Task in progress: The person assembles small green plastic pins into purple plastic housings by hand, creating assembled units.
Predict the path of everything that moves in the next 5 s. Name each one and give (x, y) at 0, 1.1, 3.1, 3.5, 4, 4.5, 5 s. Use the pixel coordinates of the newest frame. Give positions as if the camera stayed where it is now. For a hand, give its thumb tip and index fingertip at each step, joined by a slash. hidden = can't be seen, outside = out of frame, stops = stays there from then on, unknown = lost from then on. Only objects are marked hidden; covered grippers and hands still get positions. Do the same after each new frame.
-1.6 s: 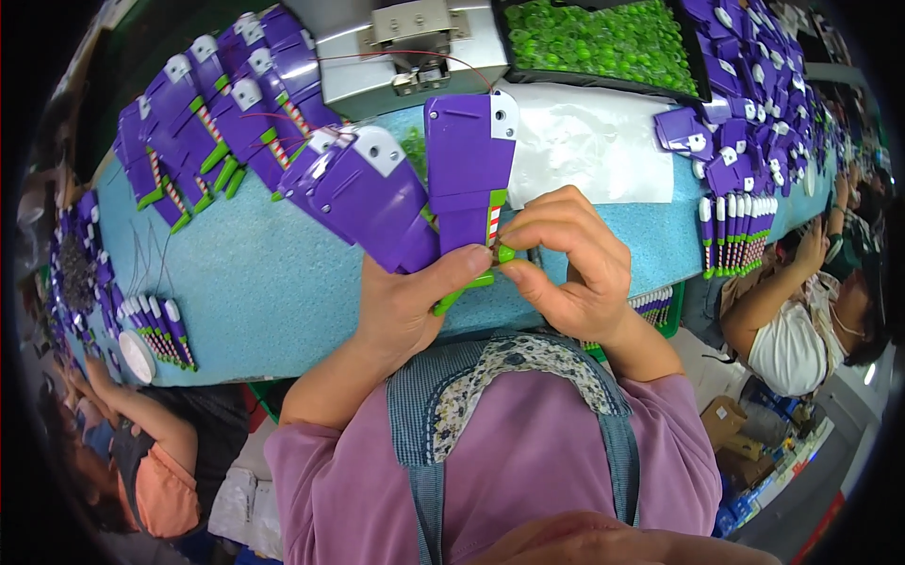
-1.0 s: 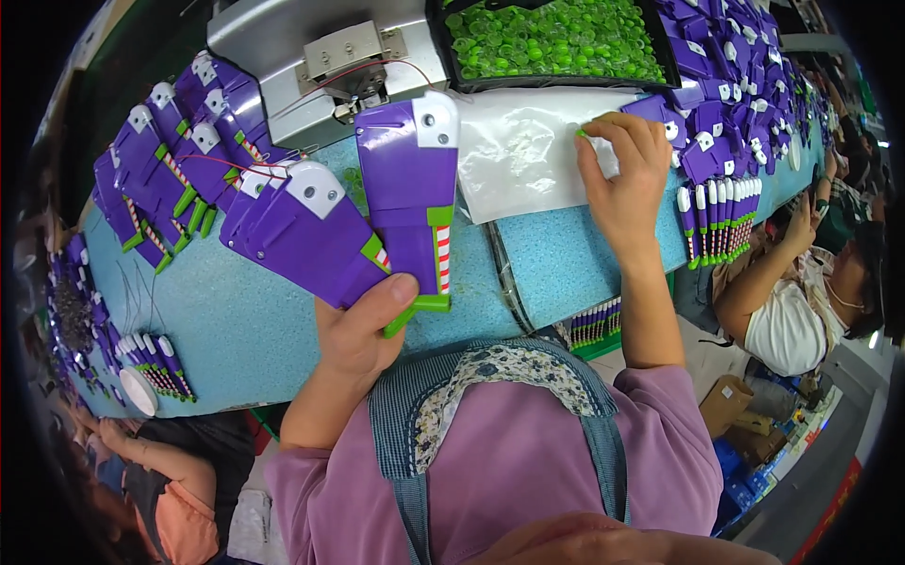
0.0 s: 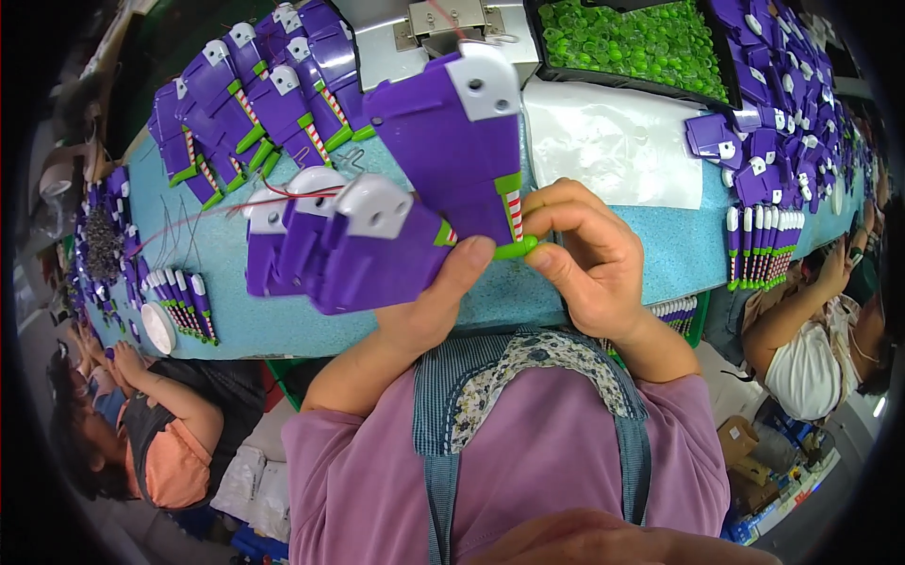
bunch of purple plastic housings: (396, 212) outside hidden hidden hidden hidden hidden
bunch of purple plastic housings: hidden hidden (491, 164) (509, 147) (458, 153) (469, 198) (284, 219)
small green plastic pin: hidden hidden (512, 236) (605, 178) (647, 139) (567, 236) hidden
left hand: (487, 243)/(464, 241) outside (498, 231)/(477, 197) (489, 195)/(510, 181) (512, 234)/(501, 174) (523, 254)/(511, 218) (358, 223)/(374, 208)
right hand: (526, 259)/(522, 233) (487, 180)/(478, 162) (515, 243)/(523, 225) (603, 193)/(616, 176) (646, 151)/(654, 142) (563, 250)/(570, 226) (519, 188)/(516, 176)

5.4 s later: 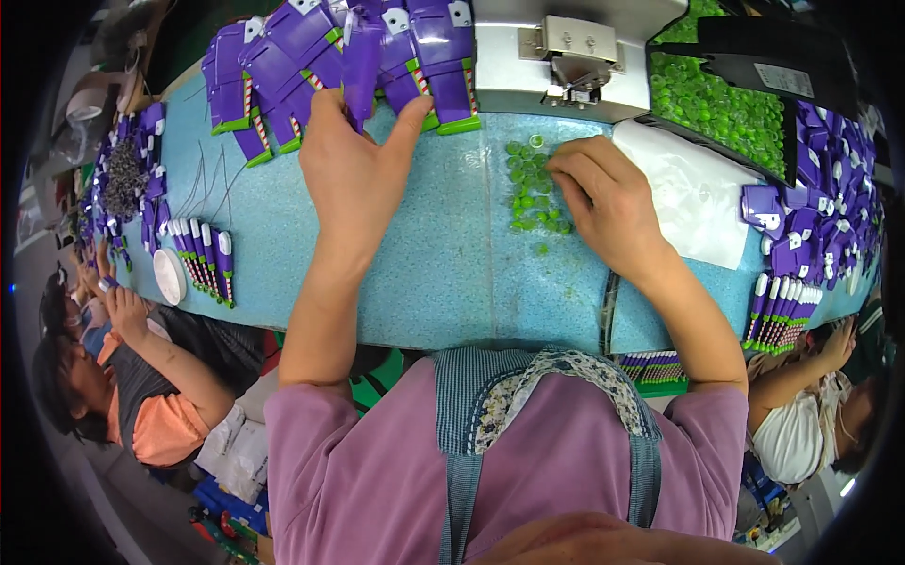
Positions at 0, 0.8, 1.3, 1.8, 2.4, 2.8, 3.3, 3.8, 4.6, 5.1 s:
bunch of purple plastic housings: (362, 64) (253, 56) (504, 186) (530, 190) (518, 190) (512, 227) (395, 160) (273, 76) (483, 181) (536, 196)
small green plastic pin: hidden hidden (582, 268) (657, 245) (707, 217) (641, 276) hidden hidden hidden hidden
small green plastic pin: hidden hidden hidden hidden hidden hidden hidden (587, 226) (600, 253) (609, 275)
left hand: (413, 99)/(361, 111) (322, 57)/(299, 58) (558, 260)/(550, 221) (562, 246)/(563, 206) (575, 267)/(582, 227) (595, 283)/(600, 258) (474, 222)/(481, 173) (338, 99)/(296, 116) (522, 251)/(513, 202) (581, 271)/(575, 219)
right hand: (568, 180)/(563, 168) (610, 229)/(616, 208) (578, 279)/(597, 261) (654, 254)/(671, 240) (702, 227)/(714, 219) (635, 286)/(645, 269) (606, 232)/(608, 223) (583, 240)/(584, 224) (566, 296)/(578, 281) (612, 284)/(627, 264)

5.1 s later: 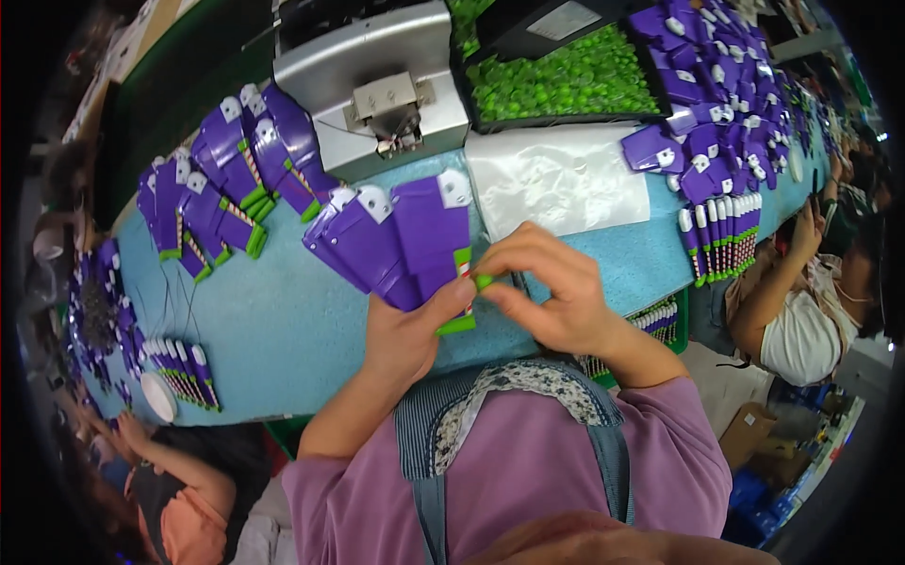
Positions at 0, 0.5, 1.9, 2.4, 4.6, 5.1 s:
bunch of purple plastic housings: (399, 243) (392, 233) (207, 289) (185, 246) (399, 280) (339, 283)
small green plastic pin: (484, 281) (581, 171) hidden hidden hidden hidden
small green plastic pin: hidden hidden hidden (472, 242) (503, 277) (453, 305)
left hand: (461, 289)/(442, 248) (428, 278)/(424, 246) (269, 270)/(262, 273) (242, 232)/(226, 241) (478, 288)/(469, 291) (440, 315)/(415, 282)
right hand: (493, 288)/(493, 265) (586, 181)/(591, 170) (460, 261)/(446, 255) (478, 250)/(465, 234) (506, 290)/(506, 270) (465, 317)/(461, 299)

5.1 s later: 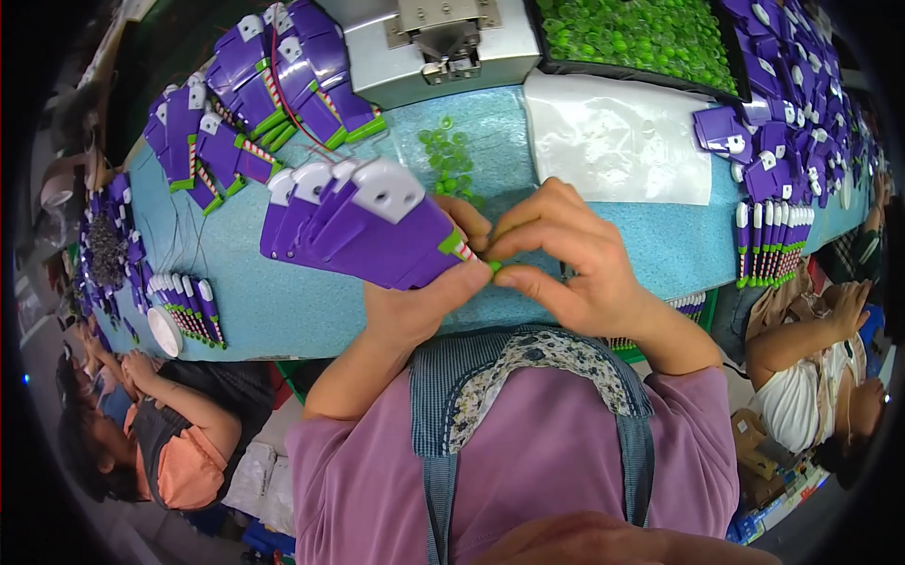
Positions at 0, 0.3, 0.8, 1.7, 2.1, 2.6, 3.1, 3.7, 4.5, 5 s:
bunch of purple plastic housings: (361, 226) (231, 224) (164, 151) (396, 178) (402, 187) (433, 180) (430, 182) (428, 190) (337, 193) (132, 33)
small green plastic pin: hidden hidden hidden (522, 242) (521, 250) (653, 141) (610, 224) (556, 241) hidden hidden
left hand: (478, 277)/(453, 233) (314, 240)/(298, 208) (191, 173)/(165, 178) (496, 247)/(467, 182) (503, 256)/(477, 200) (471, 237)/(465, 185) (503, 243)/(476, 195) (506, 227)/(483, 205) (434, 244)/(422, 194) (163, 35)/(175, 28)
right hand: (506, 281)/(505, 261) (486, 182)/(479, 173) (504, 170)/(492, 159) (522, 248)/(528, 221) (518, 259)/(529, 230) (658, 150)/(665, 142) (596, 239)/(605, 212) (546, 259)/(556, 236) (487, 235)/(478, 224) (495, 250)/(477, 238)

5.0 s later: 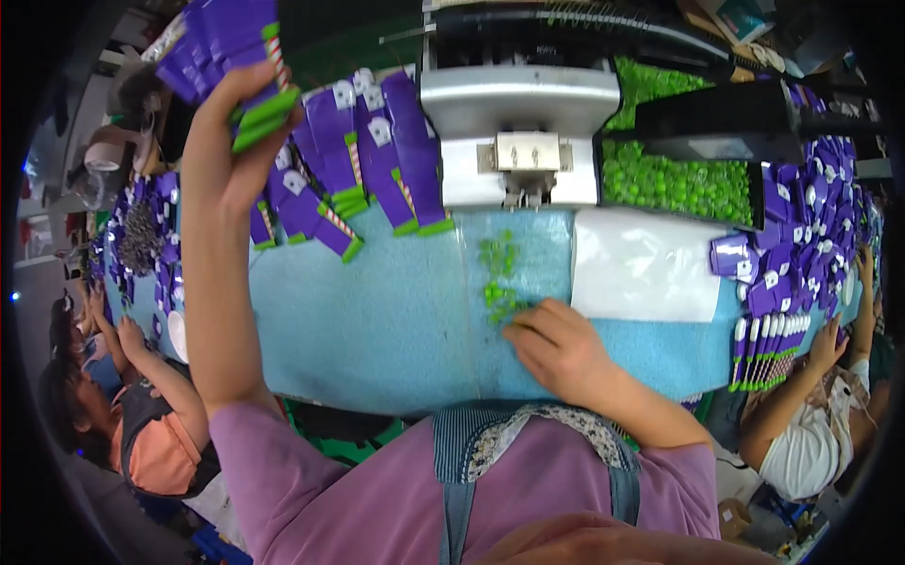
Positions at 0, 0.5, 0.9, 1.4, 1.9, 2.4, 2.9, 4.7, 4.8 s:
bunch of purple plastic housings: (226, 54) outside hidden hidden hidden hidden hidden hidden hidden
bunch of purple plastic housings: (311, 215) (311, 215) (311, 215) (301, 214) (496, 289) (535, 286) (494, 259) (403, 155) (398, 155)
small green plastic pin: hidden hidden hidden hidden (564, 353) (569, 354) (674, 254) hidden hidden
left hand: (258, 72)/(270, 67) outside outside (328, 235)/(289, 231) (503, 346)/(503, 312) (551, 345)/(546, 306) (526, 329)/(519, 276) (432, 203)/(391, 200) (434, 202)/(396, 198)
right hand: (525, 345)/(513, 334) (527, 335)/(524, 321) (531, 329)/(528, 317) (549, 323)/(543, 308) (563, 356)/(571, 345) (567, 361)/(579, 341) (677, 263)/(685, 256) (536, 270)/(525, 255) (541, 273)/(531, 258)

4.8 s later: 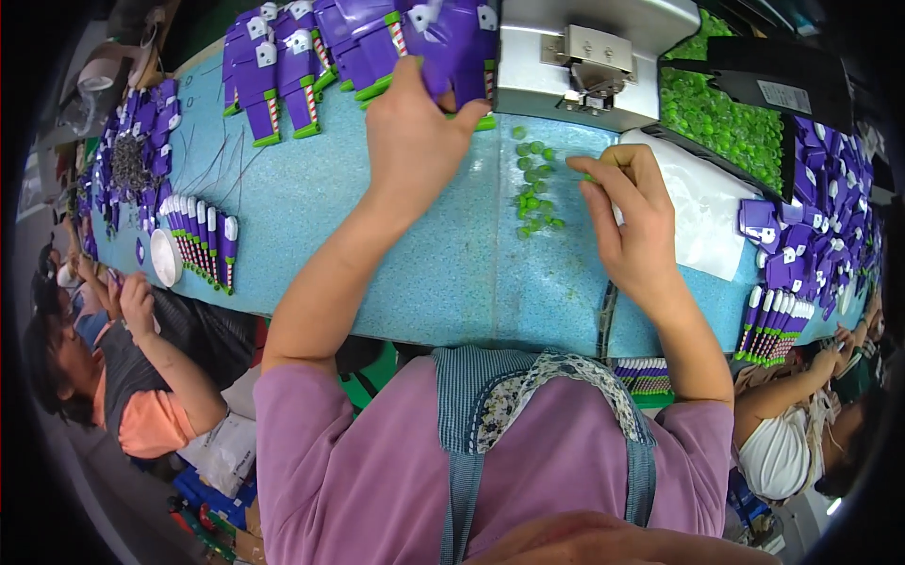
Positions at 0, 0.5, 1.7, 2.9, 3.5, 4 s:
bunch of purple plastic housings: (450, 45) (520, 186) (554, 185) (530, 194) (440, 158) (289, 35)
small green plastic pin: hidden (610, 272) (711, 216) (625, 277) hidden hidden
left hand: (480, 100)/(440, 89) (575, 263)/(571, 224) (579, 259)/(583, 223) (581, 273)/(585, 223) (499, 227)/(506, 184) (379, 65)/(336, 79)
right hand: (588, 191)/(582, 172) (575, 293)/(603, 252) (707, 227)/(718, 217) (616, 290)/(629, 274) (603, 225)/(603, 217) (560, 168)/(553, 157)

